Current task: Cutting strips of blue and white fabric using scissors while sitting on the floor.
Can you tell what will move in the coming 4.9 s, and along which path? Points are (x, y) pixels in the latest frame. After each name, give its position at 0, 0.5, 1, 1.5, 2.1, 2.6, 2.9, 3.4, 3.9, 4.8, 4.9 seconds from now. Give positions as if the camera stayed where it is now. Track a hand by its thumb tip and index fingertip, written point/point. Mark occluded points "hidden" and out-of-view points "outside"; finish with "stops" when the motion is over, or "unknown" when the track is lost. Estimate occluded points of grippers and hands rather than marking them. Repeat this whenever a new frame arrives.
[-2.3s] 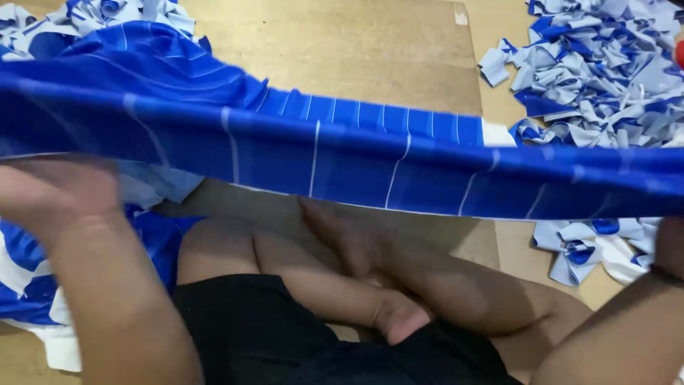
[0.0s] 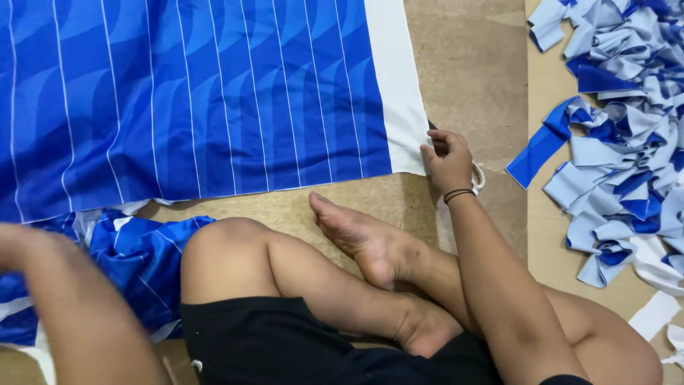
blue striped fabric panel: (203, 96) (202, 75) (200, 89) stops
scissors with white-wrapped handles: (462, 166) (462, 166) (462, 166) (460, 147) (462, 165) (424, 188) (418, 198) (401, 196) (401, 193) (388, 155) (387, 152)
long white fabric border strip: (398, 86) (417, 75) (392, 82) stops
right hand: (424, 151)/(433, 135) (405, 164)/(422, 144) (392, 175)/(405, 144) (452, 162)/(458, 144) (458, 184)/(467, 184) (423, 215)/(427, 212) (413, 221)/(425, 230) (395, 217)/(406, 233) (390, 221)/(407, 232) (380, 178)/(391, 193) (378, 175)/(387, 188)

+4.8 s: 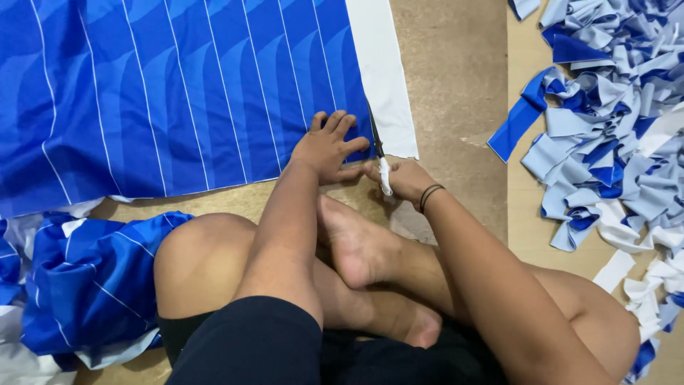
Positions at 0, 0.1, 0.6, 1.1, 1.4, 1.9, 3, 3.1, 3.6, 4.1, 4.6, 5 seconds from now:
scissors with white-wrapped handles: (381, 155) (380, 151) (369, 129) (361, 112) (350, 79) (341, 51) outside outside outside outside outside outside
left hand: (359, 172)/(363, 144) (359, 174)/(365, 145) (351, 192)/(337, 154) (360, 199)/(345, 140) (356, 212)/(352, 154) (358, 213)/(356, 156) (372, 205)/(361, 159) (373, 203)/(361, 157) (374, 205)/(363, 159) (369, 210)/(358, 166) (376, 216)/(361, 176) (374, 230)/(360, 188)
right hand: (364, 172)/(374, 186) (361, 168)/(370, 180) (348, 153)/(373, 170) (342, 128)/(361, 147) (333, 98)/(352, 119) (326, 71)/(350, 94) outside/(344, 32) (312, 3)/(344, 30) outside outside outside outside

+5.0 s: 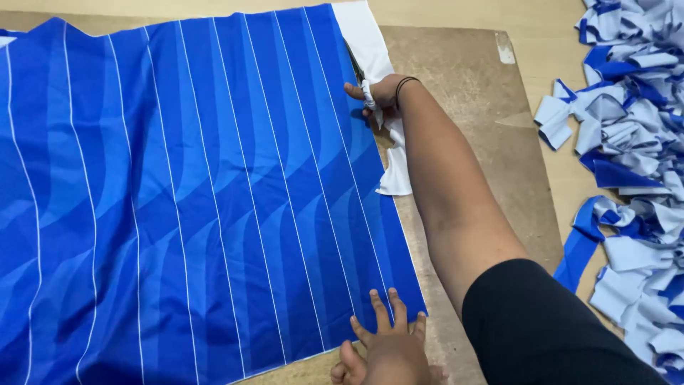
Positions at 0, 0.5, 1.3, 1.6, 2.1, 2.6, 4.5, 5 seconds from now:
scissors with white-wrapped handles: (362, 79) (351, 71) (350, 83) (359, 85) (375, 88) (529, 239) outside outside
long white fabric border strip: (378, 66) (378, 66) (378, 66) (378, 66) (394, 144) (524, 284) outside outside
left hand: (447, 379)/(419, 323) (380, 363)/(405, 357) (343, 375)/(385, 349) (358, 349)/(411, 357) outside/(373, 369) outside/(430, 344) outside/(315, 380) outside/(325, 343)
right hand: (341, 91)/(365, 110) (333, 84)/(359, 103) (325, 86)/(352, 101) unknown

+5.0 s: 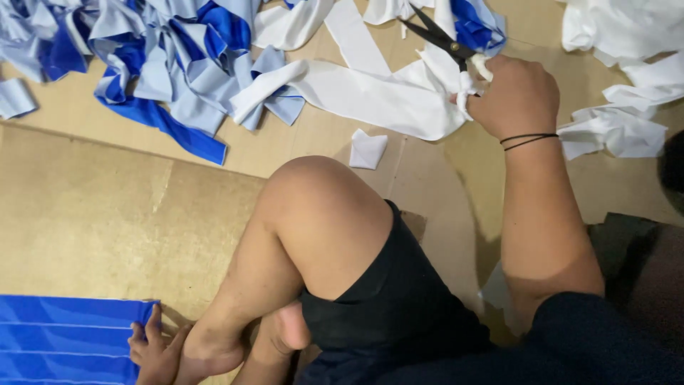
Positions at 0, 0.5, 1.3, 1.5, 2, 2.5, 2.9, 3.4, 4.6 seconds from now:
scissors with white-wrapped handles: (462, 55) (312, 91) (467, 100) (474, 85) (348, 135) (351, 79) (426, 106) (344, 116) (290, 278)
long white fabric border strip: (363, 96) (412, 121) (435, 111) (431, 113) (426, 134) (426, 134) (445, 118) (440, 121) hidden
small folded white fabric scrap: (368, 149) (368, 149) (368, 149) (368, 149) (342, 160) hidden hidden hidden hidden
flat rectangular white fabric scrap: (355, 38) (355, 38) (355, 38) (355, 38) (355, 38) (348, 69) hidden hidden hidden
left hand: (190, 328)/(151, 307) (181, 336)/(143, 312) (185, 346)/(146, 324) (184, 348)/(145, 324) (181, 361)/(139, 340) (180, 367)/(138, 345) (182, 362)/(139, 342) (188, 377)/(140, 363) outside
right hand: (453, 99)/(487, 70) (336, 105)/(332, 94) (480, 129)/(487, 109) (475, 121)/(489, 99) (365, 152)/(368, 140) (370, 101)/(373, 88) (436, 136)/(447, 116) (359, 133)/(368, 132) (97, 380)/(114, 355)

